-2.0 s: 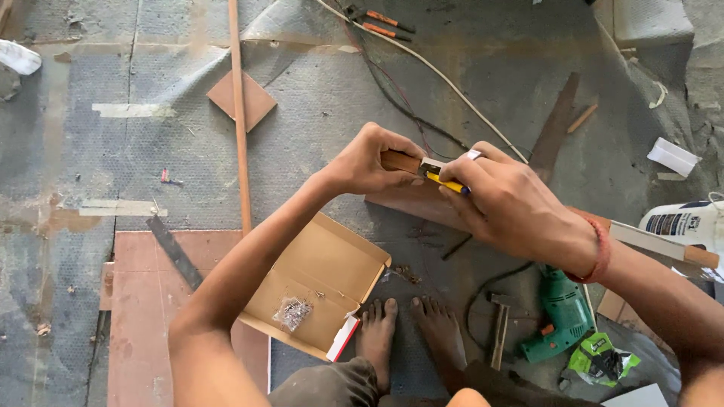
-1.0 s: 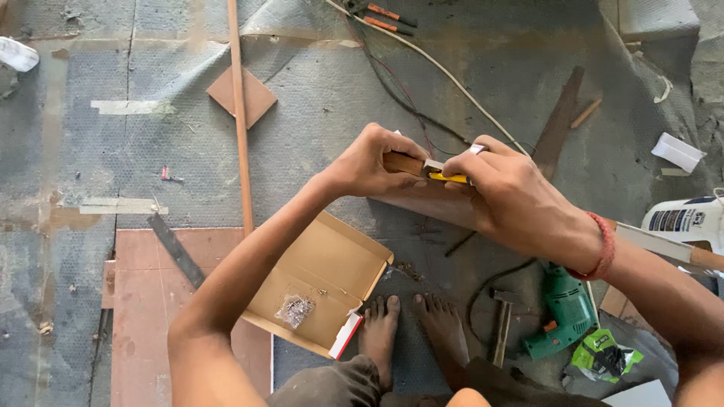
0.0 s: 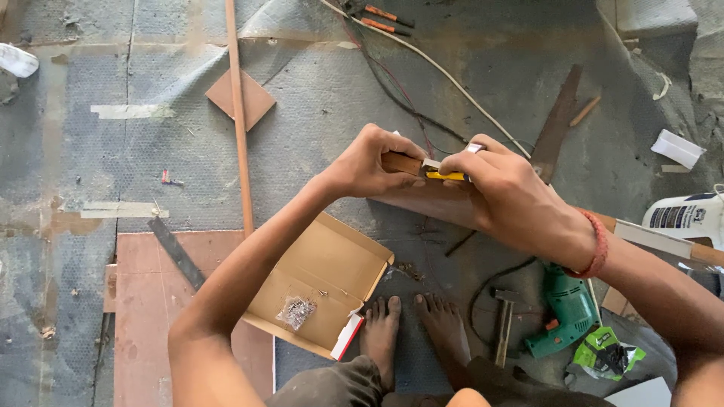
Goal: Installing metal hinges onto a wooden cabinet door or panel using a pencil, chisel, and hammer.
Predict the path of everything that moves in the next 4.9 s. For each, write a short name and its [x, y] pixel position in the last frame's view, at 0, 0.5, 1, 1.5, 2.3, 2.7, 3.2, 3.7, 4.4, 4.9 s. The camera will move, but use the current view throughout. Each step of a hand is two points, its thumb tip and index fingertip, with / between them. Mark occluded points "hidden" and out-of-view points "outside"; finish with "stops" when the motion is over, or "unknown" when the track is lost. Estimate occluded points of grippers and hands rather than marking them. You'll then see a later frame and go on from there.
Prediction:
wooden cabinet door panel: [468, 214] [470, 215] [467, 216] [470, 216] [466, 216] [465, 216] [466, 217] [465, 217] [491, 224] [526, 218]
yellow pencil: [448, 175] [449, 177] [445, 178] [449, 178] [444, 179] [444, 181] [443, 181] [444, 181] [512, 160] [598, 235]
metal hinge: [431, 166] [437, 168] [439, 169] [440, 169] [436, 170] [435, 171] [437, 172] [437, 173] [477, 191] [570, 262]
right hand: [467, 191]/[445, 166] [476, 187]/[449, 169] [456, 198]/[443, 170] [467, 193]/[444, 171] [465, 191]/[438, 170] [464, 193]/[436, 173] [469, 190]/[435, 171] [466, 193]/[436, 173] [482, 197]/[494, 165] [586, 250]/[586, 247]

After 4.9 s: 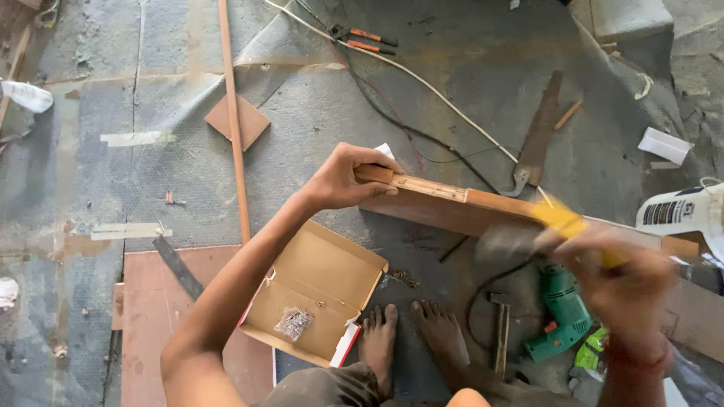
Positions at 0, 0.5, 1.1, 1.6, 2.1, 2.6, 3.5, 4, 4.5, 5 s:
wooden cabinet door panel: [503, 217] [521, 217] [502, 220] [506, 210] [518, 218] [525, 194] [482, 215] [463, 198] [425, 172] [394, 177]
yellow pencil: [571, 230] [448, 265] [463, 267] [475, 268] stops
metal hinge: [507, 243] [432, 272] [422, 274] stops
dark metal chisel: [454, 249] [454, 249] [454, 249] [454, 249] [454, 249] [452, 233] [447, 165] [443, 153] [454, 171] [445, 163]
left hand: [387, 190]/[397, 171] [390, 187]/[388, 167] [377, 186]/[364, 151] [371, 187]/[368, 146] [380, 185]/[369, 169] [404, 180]/[388, 163] [381, 207]/[381, 182] [384, 204]/[377, 178] [380, 202]/[379, 180] [387, 204]/[379, 180]
right hand: [562, 244]/[561, 242] [452, 279]/[450, 268] [456, 280]/[458, 258] [453, 268]/[447, 253] [447, 261]/[445, 255] [457, 300]/[446, 290] [463, 157]/[462, 139] [468, 170]/[455, 143] [430, 197]/[413, 189] [410, 191]/[403, 183]

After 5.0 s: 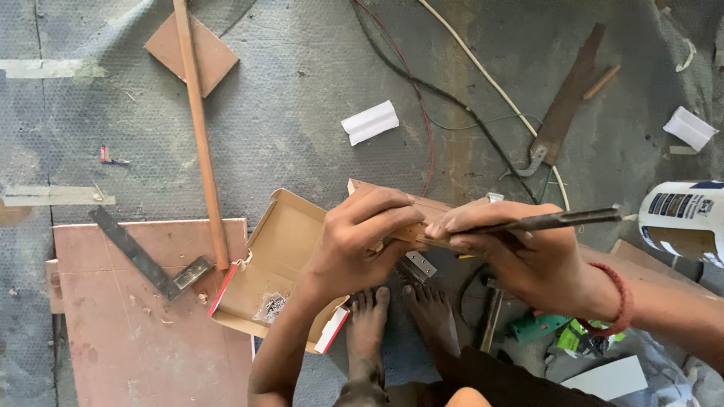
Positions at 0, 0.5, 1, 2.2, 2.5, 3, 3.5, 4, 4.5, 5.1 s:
wooden cabinet door panel: [436, 210] [621, 271] [713, 338] [620, 277] [621, 276] [609, 261] [589, 257] [580, 259] [604, 293] [629, 301]
dark metal chisel: [532, 224] [520, 243] [488, 238] [437, 210] [448, 207] [439, 189] [436, 160] [439, 162] [456, 171] [464, 179]
wooden-handled hammer: [492, 314] [492, 314] [492, 314] [492, 314] [502, 292] [543, 347] [677, 368] [694, 385] [518, 359] [570, 278]
left hand: [422, 244]/[417, 217] [424, 252]/[422, 217] [490, 258]/[503, 240] [474, 203]/[461, 206] [479, 204]/[463, 209] [475, 183]/[455, 198] [457, 163]/[459, 174] [461, 171]/[464, 173] [459, 191]/[472, 185] [467, 202]/[477, 200]
right hand: [460, 238]/[451, 226] [459, 245]/[447, 232] [453, 246]/[447, 237] [496, 322]/[496, 308] [493, 313]/[507, 305] [545, 352]/[544, 323] [585, 369]/[592, 362] [582, 364]/[589, 357] [536, 396]/[529, 362] [593, 336]/[588, 329]

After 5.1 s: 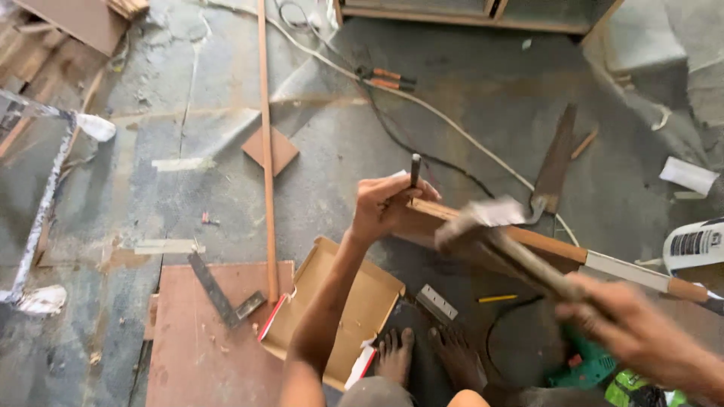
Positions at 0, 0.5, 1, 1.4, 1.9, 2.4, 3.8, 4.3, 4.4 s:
wooden cabinet door panel: [543, 251] [528, 254] [530, 248] [528, 245] [534, 244] [530, 245] [551, 251] [546, 252] [551, 249]
dark metal chisel: [414, 176] [415, 168] [420, 173] [422, 175] [425, 175] [424, 177] [439, 152] stops
wooden-handled hammer: [532, 266] [548, 115] [542, 128] [527, 158] [527, 162] [523, 167] hidden hidden hidden
left hand: [419, 191]/[423, 188] [416, 180]/[422, 179] [421, 184]/[427, 179] [423, 189]/[426, 183] [426, 193]/[426, 177] [425, 193]/[429, 182] [434, 180]/[428, 178] stops
right hand: [560, 315]/[558, 312] [630, 167]/[632, 173] [592, 192]/[603, 189] [586, 214]/[610, 207] [591, 212]/[608, 218] [603, 213]/[613, 217] [503, 290]/[494, 278] [462, 146]/[479, 149] [460, 139]/[480, 136]

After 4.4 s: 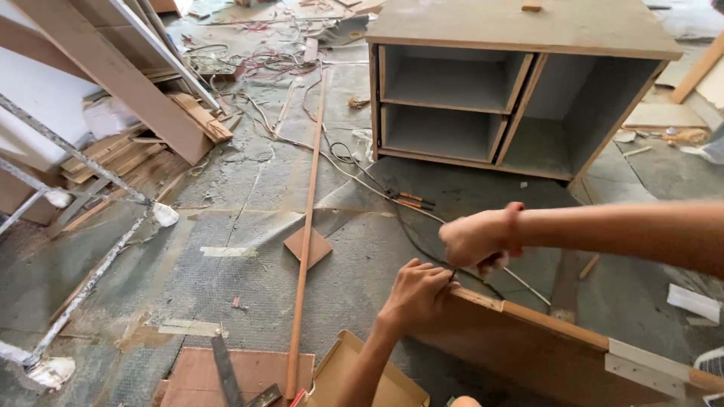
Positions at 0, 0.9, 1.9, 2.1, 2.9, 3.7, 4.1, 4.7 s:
wooden cabinet door panel: [554, 356] [539, 348] [548, 341] [548, 341] [544, 341] [538, 347] [544, 337] [541, 340]
right hand: [469, 261]/[483, 260] [477, 266]/[486, 248] [472, 278]/[476, 277] [468, 273]/[471, 271] [482, 276]/[474, 273] [464, 265]/[462, 260] [479, 263]/[486, 251] [460, 275]/[464, 272]

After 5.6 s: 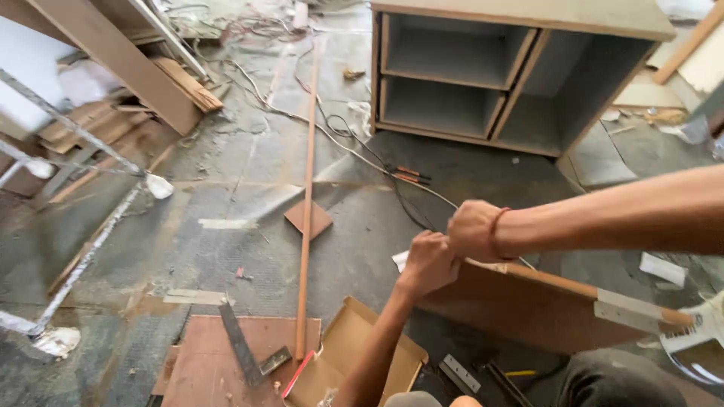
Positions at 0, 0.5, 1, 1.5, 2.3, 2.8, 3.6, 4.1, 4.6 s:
wooden cabinet door panel: [543, 305] [542, 295] [548, 303] [537, 296] [541, 299] [542, 308] [539, 301] [543, 294] [559, 288]
left hand: [455, 253]/[447, 256] [458, 249]/[451, 251] [452, 250]/[444, 254] [456, 247]/[456, 244] [449, 253]/[444, 253] [447, 256]/[442, 257] [459, 264]/[453, 257] [460, 275]/[452, 254] [462, 278]/[458, 255]
right hand: [464, 243]/[471, 243] [474, 252]/[471, 243] [479, 234]/[488, 226] [479, 236]/[472, 227] [466, 249]/[459, 238] [475, 251]/[468, 239] [476, 229]/[479, 222] [607, 284]/[591, 271] [581, 280]/[575, 269]

